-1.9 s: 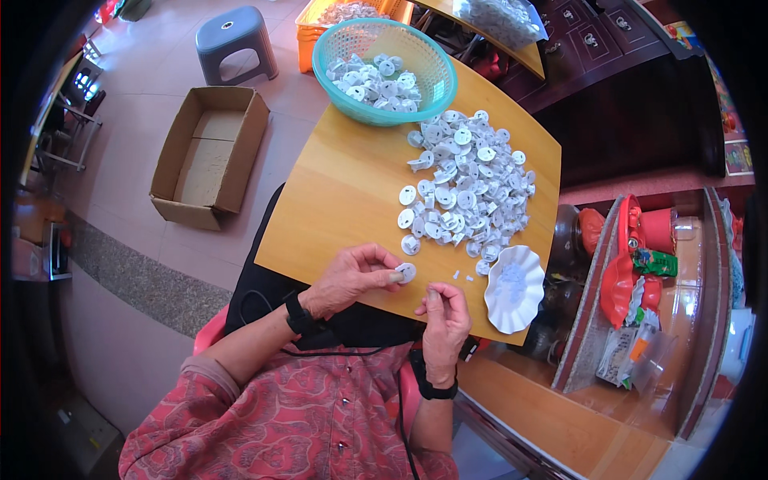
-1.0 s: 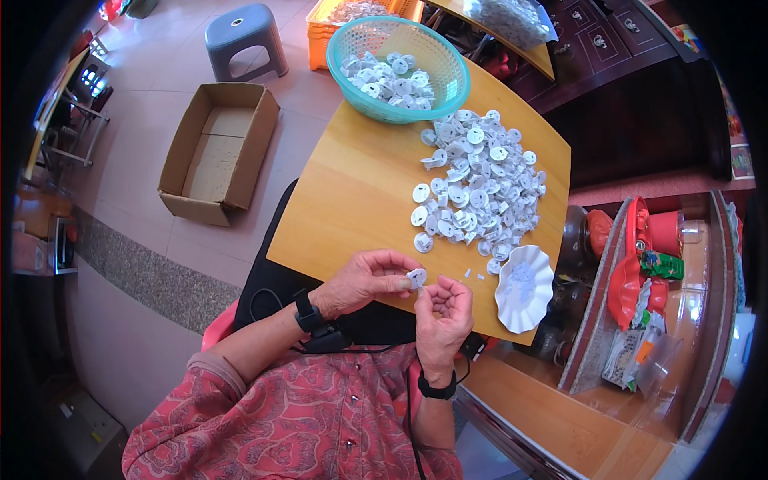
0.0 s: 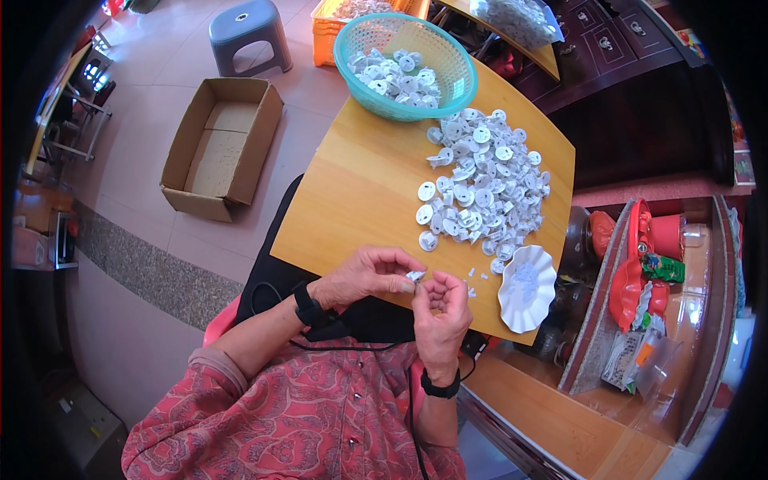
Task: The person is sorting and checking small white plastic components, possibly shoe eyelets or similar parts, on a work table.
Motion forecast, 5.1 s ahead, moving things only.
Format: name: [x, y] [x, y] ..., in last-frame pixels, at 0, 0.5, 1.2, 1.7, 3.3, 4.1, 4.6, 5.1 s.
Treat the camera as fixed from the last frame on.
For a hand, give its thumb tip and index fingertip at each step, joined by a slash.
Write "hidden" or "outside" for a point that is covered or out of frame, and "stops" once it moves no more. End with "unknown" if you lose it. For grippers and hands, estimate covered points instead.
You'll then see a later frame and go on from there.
white round plastic part: [415, 276] [415, 277] [420, 269] [417, 155] hidden hidden hidden hidden
tiny translucent plastic pin: hidden hidden hidden hidden [466, 273] [466, 273] [466, 273] [444, 280]
left hand: [411, 285]/[423, 272] [412, 282]/[421, 271] [414, 275]/[423, 264] [416, 155]/[419, 151] unknown
right hand: [420, 286]/[436, 274] [419, 287]/[434, 279] [425, 280]/[438, 278] [439, 292]/[448, 291] [458, 283]/[466, 270] [445, 289]/[451, 276] [445, 294]/[448, 283] [436, 309]/[444, 282]

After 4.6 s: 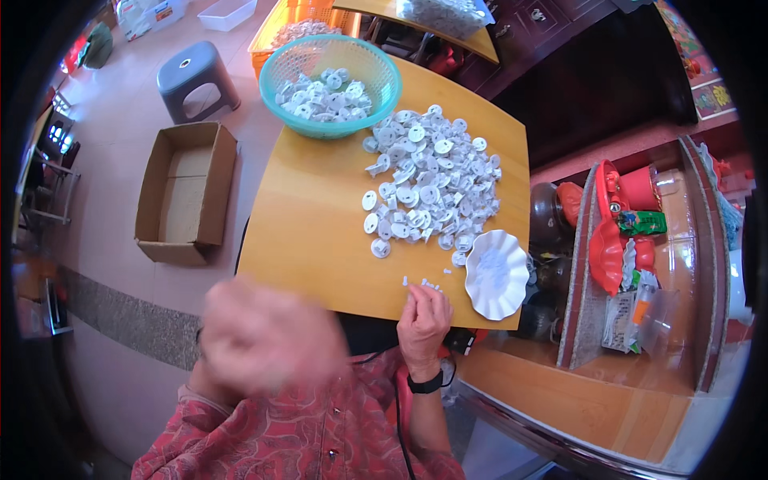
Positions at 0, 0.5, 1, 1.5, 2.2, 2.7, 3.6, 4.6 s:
white round plastic part: [380, 248] [386, 251] [388, 258] [381, 263] [345, 246] [160, 208] [374, 284] [375, 284]
tiny translucent plastic pin: [404, 281] [406, 283] [398, 301] [403, 312] [391, 280] [395, 276] [396, 287] [380, 288]
left hand: [285, 358]/[292, 372] [378, 260]/[380, 246] [384, 265]/[385, 252] [378, 268]/[374, 260] [325, 240]/[345, 233] [158, 214]/[163, 195] [358, 281]/[374, 274] [366, 292]/[376, 275]
right hand: [413, 297]/[412, 286] [406, 313]/[409, 286] [394, 323]/[399, 305] [405, 313]/[408, 312] [396, 284]/[397, 279] [398, 280]/[398, 275] [399, 286]/[400, 284] [379, 292]/[387, 288]

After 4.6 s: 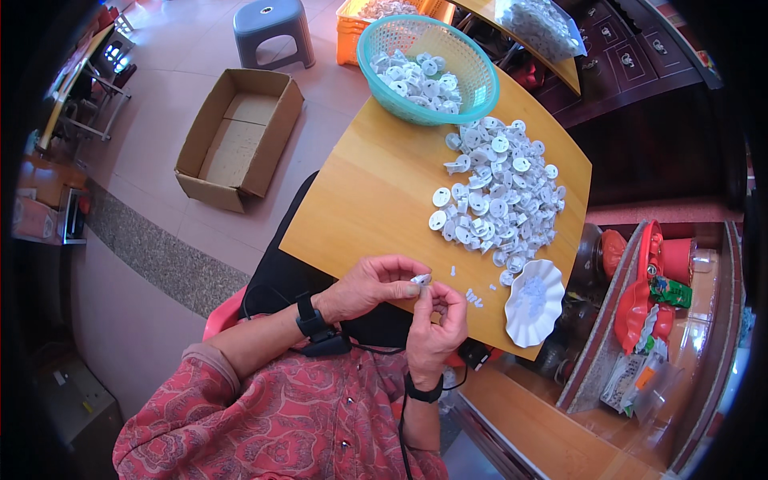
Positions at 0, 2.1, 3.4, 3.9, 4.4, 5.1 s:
white round plastic part: [437, 220] [437, 220] [437, 221] [434, 228] [431, 268] [431, 274]
tiny translucent plastic pin: [452, 270] [452, 270] [442, 282] [425, 309] [443, 300] [440, 285]
left hand: [412, 286]/[425, 271] [412, 280]/[424, 268] [431, 230]/[441, 207] [425, 238]/[430, 216] [425, 271]/[437, 251] [418, 266]/[434, 258]
right hand: [425, 289]/[434, 288] [427, 290]/[439, 290] [439, 311]/[447, 285] [426, 321]/[430, 312] [441, 306]/[445, 304] [438, 291]/[446, 290]

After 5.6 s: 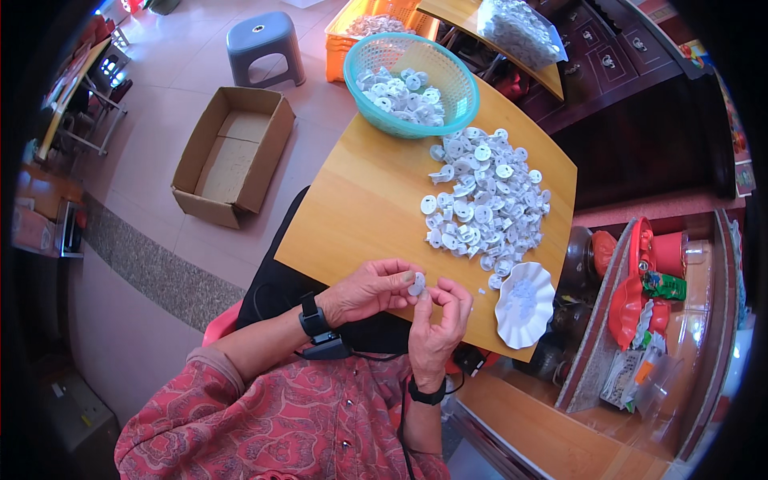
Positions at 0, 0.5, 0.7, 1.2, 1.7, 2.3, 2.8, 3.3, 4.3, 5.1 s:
white round plastic part: [434, 239] [434, 239] [434, 239] [434, 239] [434, 239] [434, 239] [434, 239] [434, 239] [435, 235] [413, 258]
tiny translucent plastic pin: hidden hidden hidden hidden hidden hidden hidden hidden [455, 296] [407, 315]
left hand: [405, 273]/[420, 273] [408, 277]/[421, 275] [414, 281]/[423, 281] [409, 275]/[420, 275] [412, 279]/[421, 280] [412, 278]/[420, 280] [411, 269]/[419, 274] [401, 80]/[410, 97] [432, 242]/[429, 227] [407, 254]/[412, 248]
right hand: [426, 295]/[432, 293] [422, 296]/[430, 296] [420, 296]/[428, 296] [418, 296]/[427, 296] [418, 296]/[425, 295] [417, 293]/[424, 294] [420, 290]/[424, 292] [446, 318]/[448, 319] [465, 293]/[475, 287] [400, 321]/[407, 315]

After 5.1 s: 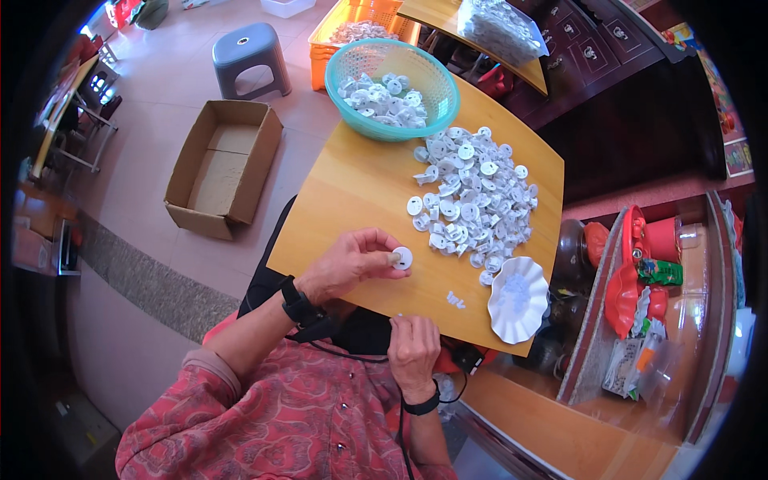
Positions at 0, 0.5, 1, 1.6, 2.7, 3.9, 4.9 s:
white round plastic part: [401, 258] [409, 286] [410, 288] [410, 288] [404, 288] hidden hidden
tiny translucent plastic pin: [400, 316] [422, 294] [420, 295] hidden hidden hidden hidden
left hand: [395, 255]/[400, 249] [400, 286]/[414, 269] [401, 291]/[415, 275] [403, 296]/[415, 277] [401, 298]/[413, 282] [389, 108]/[391, 109] [417, 237]/[430, 218]
right hand: [394, 322]/[399, 316] [424, 297]/[423, 297] [422, 297]/[426, 300] [417, 296]/[424, 299] [419, 296]/[420, 300] [426, 318]/[429, 322] [459, 321]/[465, 314]

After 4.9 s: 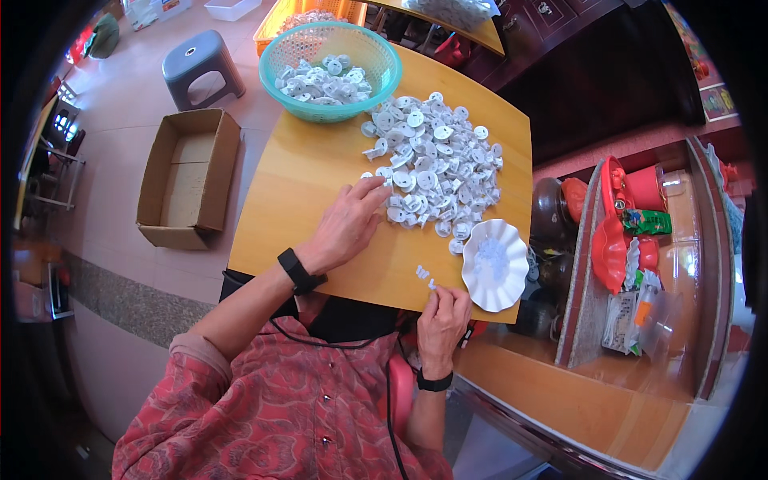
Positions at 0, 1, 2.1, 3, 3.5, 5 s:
white round plastic part: [380, 199] hidden [361, 257] [370, 272] [366, 273] hidden
tiny translucent plastic pin: [432, 286] [423, 281] [406, 291] [383, 277] hidden hidden
left hand: [375, 216]/[386, 193] [363, 237]/[366, 226] [346, 247]/[365, 243] [360, 278]/[377, 256] [363, 284]/[379, 260] [313, 82]/[319, 84]
right hand: [436, 296]/[440, 288] [421, 299]/[426, 285] [397, 313]/[411, 294] [386, 281]/[392, 285] [381, 280]/[390, 281] [418, 293]/[423, 296]

